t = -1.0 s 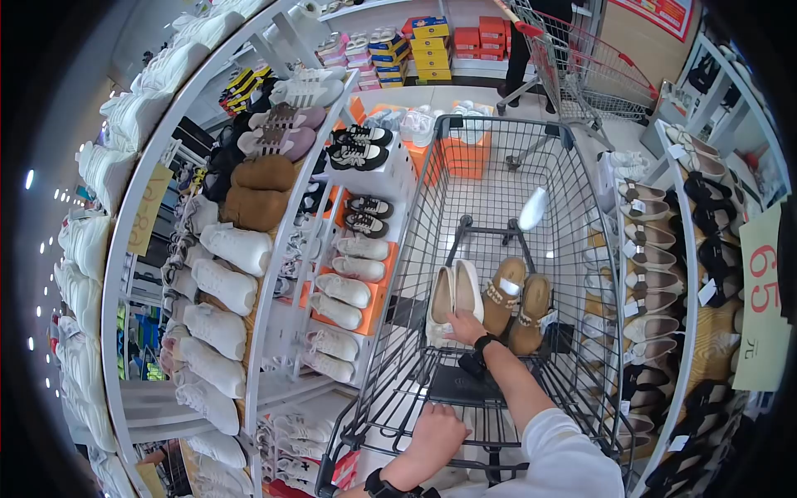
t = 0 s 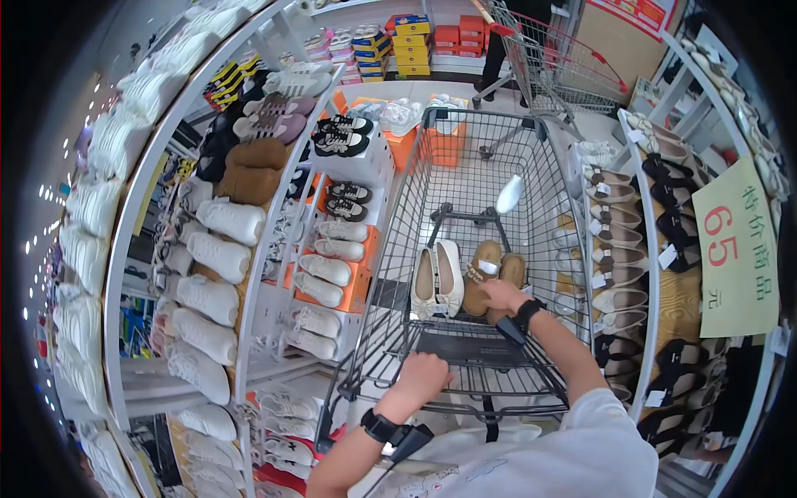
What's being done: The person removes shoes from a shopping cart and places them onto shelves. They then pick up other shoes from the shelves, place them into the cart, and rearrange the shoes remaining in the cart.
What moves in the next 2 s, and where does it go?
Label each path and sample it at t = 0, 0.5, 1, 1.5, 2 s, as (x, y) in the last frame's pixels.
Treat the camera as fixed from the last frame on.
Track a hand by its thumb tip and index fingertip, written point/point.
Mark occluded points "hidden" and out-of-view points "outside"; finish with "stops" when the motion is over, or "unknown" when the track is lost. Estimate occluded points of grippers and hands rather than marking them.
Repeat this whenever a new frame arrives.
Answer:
gray wire shopping cart: (473, 255) (463, 292) (435, 313) (391, 298) (404, 270)
left hand: (454, 378)/(433, 378) (449, 374)/(433, 369) (419, 368)/(411, 356) (195, 329)/(181, 323) (195, 301)/(187, 296)
right hand: (486, 299)/(480, 289) (499, 428)/(486, 407) (461, 442)/(452, 411) (407, 428)/(410, 407) (397, 409)/(402, 395)

